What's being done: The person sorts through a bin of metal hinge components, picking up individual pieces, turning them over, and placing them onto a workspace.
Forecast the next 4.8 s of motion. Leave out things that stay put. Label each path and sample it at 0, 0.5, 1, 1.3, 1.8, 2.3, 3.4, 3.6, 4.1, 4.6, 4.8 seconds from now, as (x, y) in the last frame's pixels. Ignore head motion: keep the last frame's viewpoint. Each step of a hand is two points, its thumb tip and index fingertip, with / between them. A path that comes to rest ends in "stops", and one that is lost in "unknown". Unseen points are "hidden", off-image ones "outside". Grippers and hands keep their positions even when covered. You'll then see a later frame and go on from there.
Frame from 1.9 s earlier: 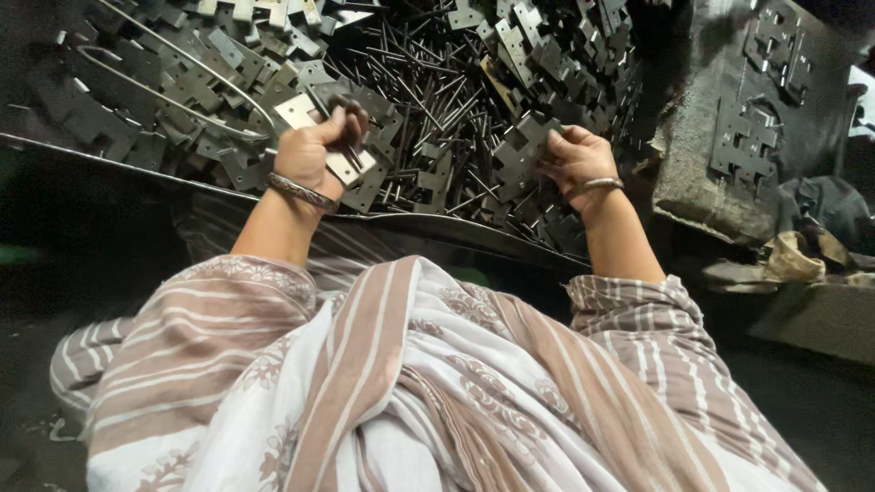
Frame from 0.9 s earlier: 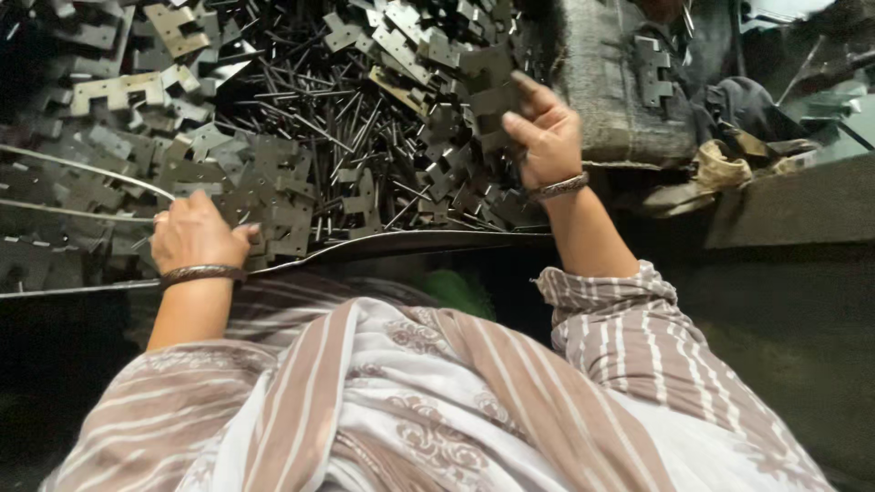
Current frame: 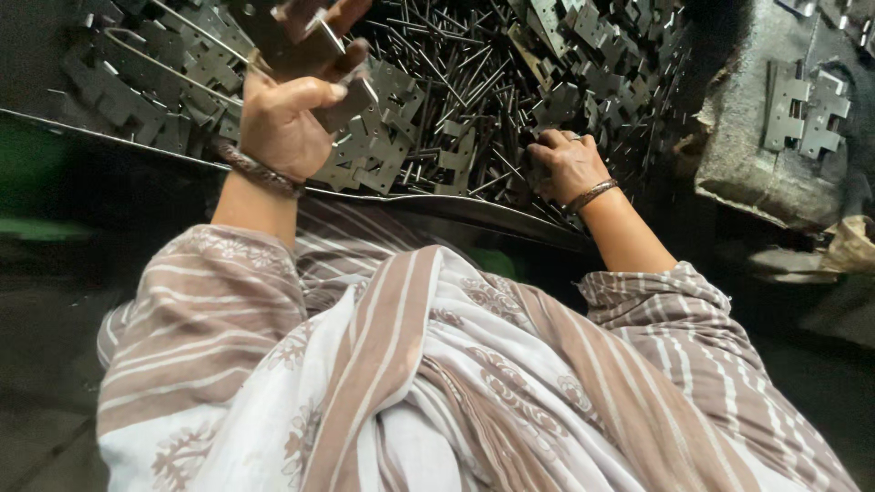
steel hinge leaf: (309, 61) (352, 85) (381, 102) (453, 172) (485, 154) hidden hidden hidden hidden hidden hidden
steel hinge leaf: hidden (578, 127) (530, 115) (515, 120) (486, 145) hidden hidden hidden hidden hidden hidden
steel hinge leaf: hidden hidden hidden hidden hidden hidden (430, 156) (434, 167) (448, 175) (443, 176) (443, 183)
steel hinge leaf: hidden hidden hidden hidden hidden hidden (546, 121) (571, 112) (558, 153) (550, 152) (546, 151)
left hand: (335, 85)/(322, 19) (405, 125)/(408, 102) (411, 108)/(417, 92) (455, 141)/(460, 133) (440, 182)/(429, 150) (321, 165)/(297, 149) (411, 158)/(416, 157) (414, 166)/(421, 160) (425, 172)/(435, 168) (425, 182)/(431, 172) (420, 183)/(423, 177)
right hand: (540, 189)/(531, 146) (621, 117)/(596, 105) (529, 130)/(531, 99) (511, 131)/(516, 85) (512, 156)/(501, 121) (795, 94)/(813, 53) (573, 111)/(565, 94) (602, 95)/(596, 86) (571, 126)/(567, 127) (559, 131)/(558, 129) (554, 133)/(551, 128)

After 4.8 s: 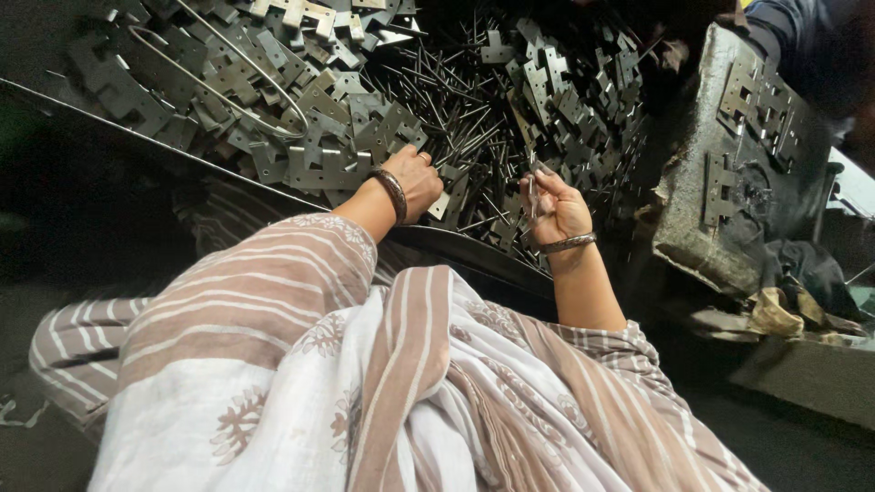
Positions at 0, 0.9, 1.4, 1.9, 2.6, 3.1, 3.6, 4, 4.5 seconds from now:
steel hinge leaf: (436, 204) (447, 182) (774, 149) hidden hidden hidden hidden hidden hidden
steel hinge leaf: (533, 189) (454, 182) (776, 149) hidden hidden hidden hidden hidden hidden
steel hinge leaf: hidden hidden hidden (369, 103) (407, 162) (324, 123) (461, 157) (773, 145) hidden
steel hinge leaf: hidden hidden hidden hidden (536, 214) (570, 148) (474, 168) (775, 148) hidden
left hand: (415, 201)/(418, 196) (444, 144)/(460, 156) (369, 180)/(368, 142) (349, 79)/(357, 79) (399, 160)/(397, 162) (356, 102)/(366, 96) (471, 164)/(470, 166) (350, 172)/(338, 122) (387, 159)/(388, 147)
right hand: (542, 174)/(540, 169) (455, 201)/(452, 151) (752, 190)/(782, 152) (522, 197)/(526, 177) (537, 221)/(536, 201) (569, 175)/(584, 156) (479, 203)/(482, 165) (762, 167)/(789, 141) (591, 165)/(596, 139)

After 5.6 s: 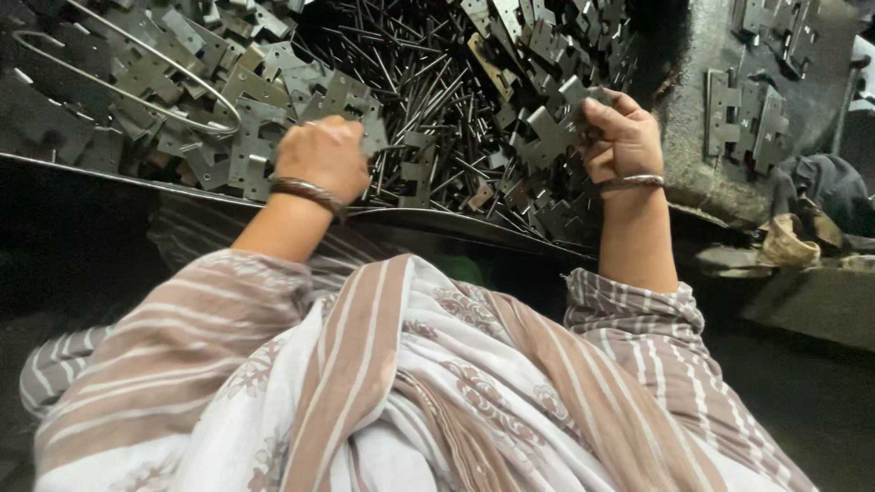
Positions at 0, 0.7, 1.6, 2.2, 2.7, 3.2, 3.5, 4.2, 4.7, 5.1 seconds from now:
steel hinge leaf: (558, 123) (419, 174) hidden hidden hidden hidden hidden hidden hidden hidden
steel hinge leaf: hidden hidden hidden (352, 97) (329, 107) (307, 116) (310, 135) (481, 129) (775, 65) hidden
steel hinge leaf: hidden hidden hidden hidden (512, 68) (533, 102) (512, 111) (486, 127) (779, 66) hidden
left hand: (362, 159)/(351, 148) (388, 118)/(422, 132) (298, 103)/(268, 101) (369, 110)/(383, 96) (382, 194)/(380, 184) (338, 109)/(339, 111) (326, 106)/(332, 96) (420, 146)/(391, 102) (366, 137)/(357, 113) (357, 133)/(349, 112)
right hand: (586, 106)/(589, 96) (436, 199)/(430, 163) (795, 91)/(795, 74) (488, 129)/(484, 105) (512, 60)/(522, 55) (569, 78)/(560, 78) (528, 105)/(522, 81) (517, 154)/(514, 115) (765, 106)/(797, 62) (718, 87)/(730, 66)

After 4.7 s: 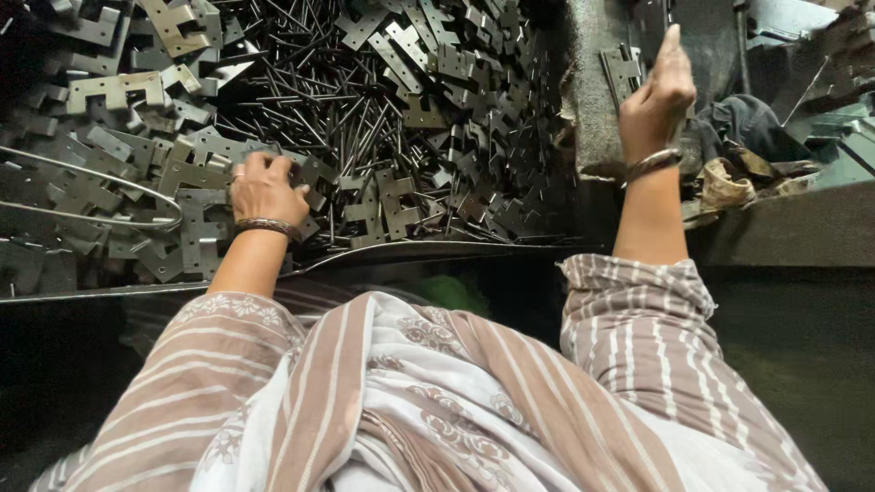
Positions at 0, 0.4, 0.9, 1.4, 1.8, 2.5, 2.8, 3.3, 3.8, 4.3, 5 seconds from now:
steel hinge leaf: hidden (301, 174) (321, 174) (214, 153) (321, 128) (228, 156) (359, 205) (658, 56) hidden hidden hidden
brassy hinge leaf: hidden hidden hidden (473, 88) (465, 136) (427, 153) (365, 208) (661, 59) hidden hidden hidden
steel hinge leaf: hidden hidden hidden hidden hidden hidden hidden hidden hidden (235, 129) (201, 139)
steel hinge leaf: hidden hidden hidden hidden hidden (404, 205) (404, 205) (404, 205) (404, 205) (404, 189) (456, 120)
left hand: (303, 189)/(288, 168) (291, 189)/(279, 170) (324, 187)/(309, 149) (219, 131)/(230, 129) (322, 139)/(320, 127) (240, 117)/(249, 107) (325, 162)/(361, 155) (375, 214)/(362, 168) (337, 177)/(338, 170) (213, 80)/(237, 68) (234, 113)/(242, 112)
right hand: (663, 72)/(676, 28) (616, 65)/(621, 44) (448, 127)/(432, 107) (496, 89)/(500, 87) (487, 159)/(485, 127) (439, 174)/(435, 134) (384, 227)/(366, 180) (654, 86)/(658, 59) (486, 136)/(482, 108) (408, 208)/(402, 169) (472, 144)/(470, 116)

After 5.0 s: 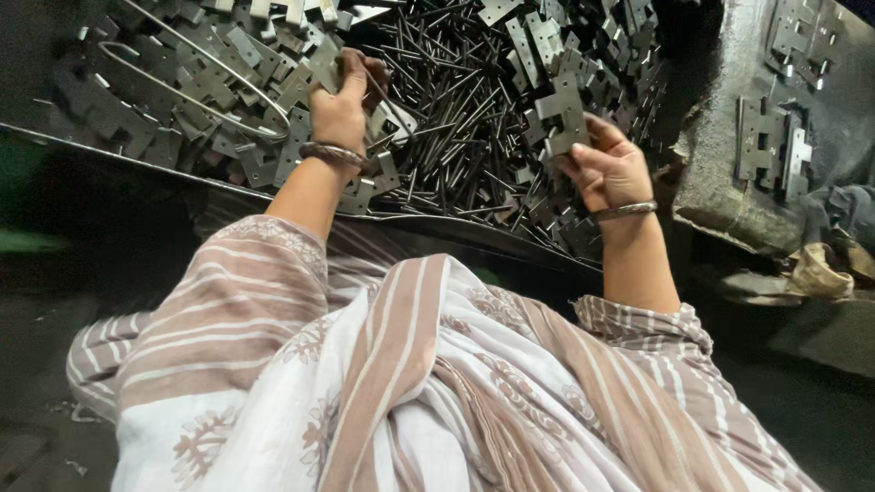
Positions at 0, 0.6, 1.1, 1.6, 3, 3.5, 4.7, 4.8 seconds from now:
steel hinge leaf: (328, 75) (496, 159) (821, 130) hidden hidden hidden hidden hidden
steel hinge leaf: (563, 120) (499, 155) (824, 131) hidden hidden hidden hidden hidden
steel hinge leaf: hidden hidden hidden (338, 37) (520, 145) (816, 108) hidden hidden
steel hinge leaf: hidden hidden hidden (573, 158) (523, 142) (819, 109) hidden hidden
steel hinge leaf: hidden hidden hidden hidden hidden (392, 194) (467, 144) (470, 146)
left hand: (365, 59)/(371, 60) (472, 175)/(452, 140) (388, 144)/(383, 105) (377, 64)/(385, 46) (463, 177)/(454, 135) (379, 203)/(387, 174) (451, 141)/(452, 139) (452, 142)/(452, 142)
right hand: (575, 147)/(579, 120) (525, 178)/(524, 140) (828, 156)/(871, 120) (558, 176)/(578, 150) (540, 163)/(539, 133) (806, 145)/(830, 119) (572, 110)/(569, 79) (571, 122)/(568, 87)

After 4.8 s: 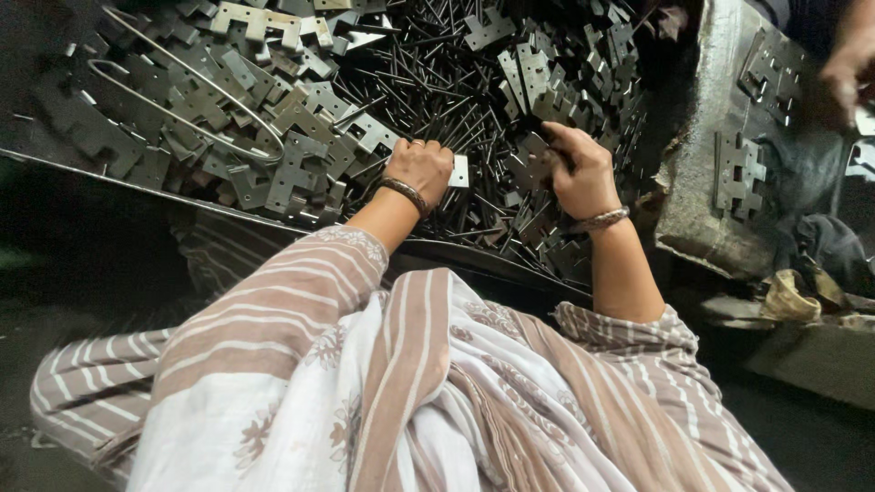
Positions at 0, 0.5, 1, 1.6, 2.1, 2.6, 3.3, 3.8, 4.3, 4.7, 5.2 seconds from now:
steel hinge leaf: (454, 169) (337, 95) (455, 182) hidden hidden hidden hidden hidden hidden hidden hidden
steel hinge leaf: (535, 157) (539, 172) (460, 188) hidden hidden hidden hidden hidden hidden hidden hidden
steel hinge leaf: hidden hidden hidden hidden (312, 92) (416, 178) (399, 177) (540, 157) hidden hidden hidden
steel hinge leaf: hidden hidden hidden hidden hidden (535, 164) (491, 164) (543, 155) hidden hidden hidden
steel hinge leaf: hidden hidden hidden hidden hidden hidden hidden hidden (374, 142) (361, 79) hidden
left hand: (437, 165)/(436, 165) (367, 90)/(373, 97) (449, 147)/(473, 165) (332, 209)/(345, 190) (313, 89)/(324, 67) (402, 178)/(401, 174) (395, 145)/(416, 145) (353, 176)/(330, 141) (383, 137)/(378, 136) (400, 111)/(402, 37) (380, 170)/(378, 172)
right hand: (549, 151)/(547, 120) (553, 153)/(547, 141) (471, 198)/(470, 136) (742, 168)/(786, 135) (562, 161)/(582, 144) (550, 176)/(552, 157) (482, 184)/(499, 130) (561, 177)/(562, 146) (649, 159)/(667, 129) (521, 176)/(542, 153) (580, 164)/(561, 168)

